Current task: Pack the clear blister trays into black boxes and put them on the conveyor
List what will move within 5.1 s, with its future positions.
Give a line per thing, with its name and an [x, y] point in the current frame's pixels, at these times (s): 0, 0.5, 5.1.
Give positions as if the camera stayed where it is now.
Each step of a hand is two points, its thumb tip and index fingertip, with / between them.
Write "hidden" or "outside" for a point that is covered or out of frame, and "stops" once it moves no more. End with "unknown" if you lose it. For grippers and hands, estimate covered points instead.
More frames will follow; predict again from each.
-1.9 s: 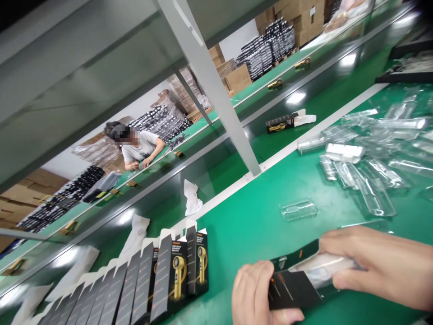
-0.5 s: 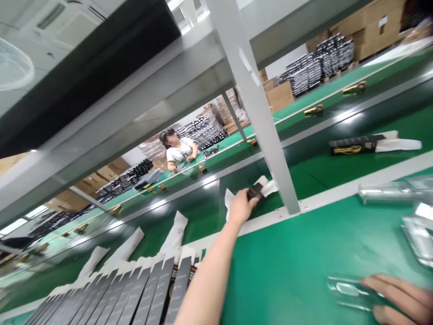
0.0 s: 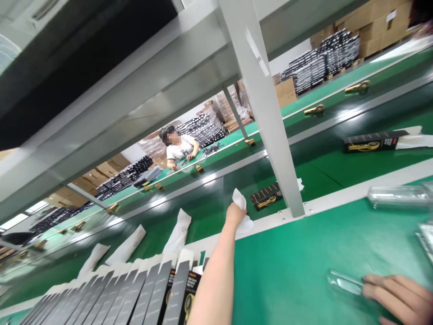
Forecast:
white wrapped device: [241, 209] [299, 317] hidden
white wrapped device: [178, 232] [178, 232] outside
clear blister tray: [343, 283] [319, 262] hidden
left hand: [242, 203]/[238, 202] [270, 249]/[282, 242] [252, 274]/[280, 265]

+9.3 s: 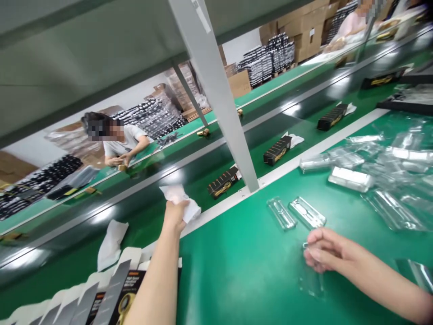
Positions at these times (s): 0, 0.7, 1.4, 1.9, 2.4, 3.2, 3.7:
black product box: hidden outside outside outside [157, 294] [221, 279] [270, 306]
white wrapped device: hidden [262, 270] [282, 288] [282, 288] [295, 250] [305, 256] hidden
clear blister tray: [313, 268] [300, 256] [292, 297] [288, 288] [301, 252] [312, 258] hidden
right hand: [308, 245]/[307, 247] [302, 290]/[284, 244] outside/[276, 272] [293, 306]/[276, 261] [303, 253]/[294, 235] [317, 263]/[299, 240] unknown

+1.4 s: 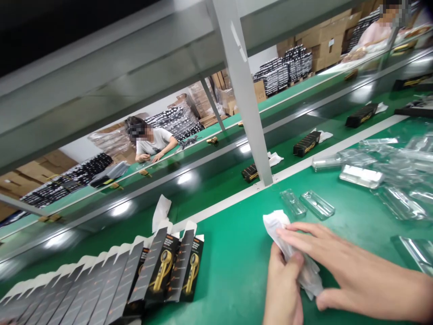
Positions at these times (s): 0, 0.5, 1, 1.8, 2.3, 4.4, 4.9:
black product box: [187, 266] [187, 266] [190, 248] [239, 245] [280, 251] [237, 179] [237, 179]
white wrapped device: [291, 251] [290, 254] [305, 233] [313, 234] hidden hidden hidden
white wrapped device: [161, 212] [161, 212] [161, 212] [161, 212] [161, 212] [204, 201] [234, 266]
clear blister tray: [299, 257] [296, 254] [310, 234] [319, 236] hidden hidden hidden
clear blister tray: [292, 204] [292, 204] [292, 204] [292, 204] [292, 204] [282, 217] [292, 221]
left hand: [300, 250]/[289, 232] [303, 255]/[283, 231] [201, 259]/[187, 246] [238, 257]/[225, 243] [292, 266]/[265, 242] [214, 195]/[213, 194] [177, 234]/[184, 226]
right hand: [323, 283]/[286, 235] [300, 266]/[286, 237] [311, 231]/[304, 223] [322, 237]/[309, 224] unknown

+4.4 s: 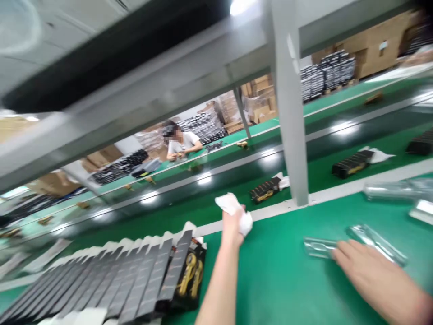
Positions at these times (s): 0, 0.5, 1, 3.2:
black product box: [192, 273] [192, 273] [192, 273] [284, 277]
white wrapped device: [234, 211] [272, 307] [284, 281] hidden
clear blister tray: [322, 247] [340, 257] [365, 270] hidden
left hand: [241, 205]/[240, 203] [205, 239]/[212, 232] [280, 251]/[272, 242] [295, 301]/[273, 266]

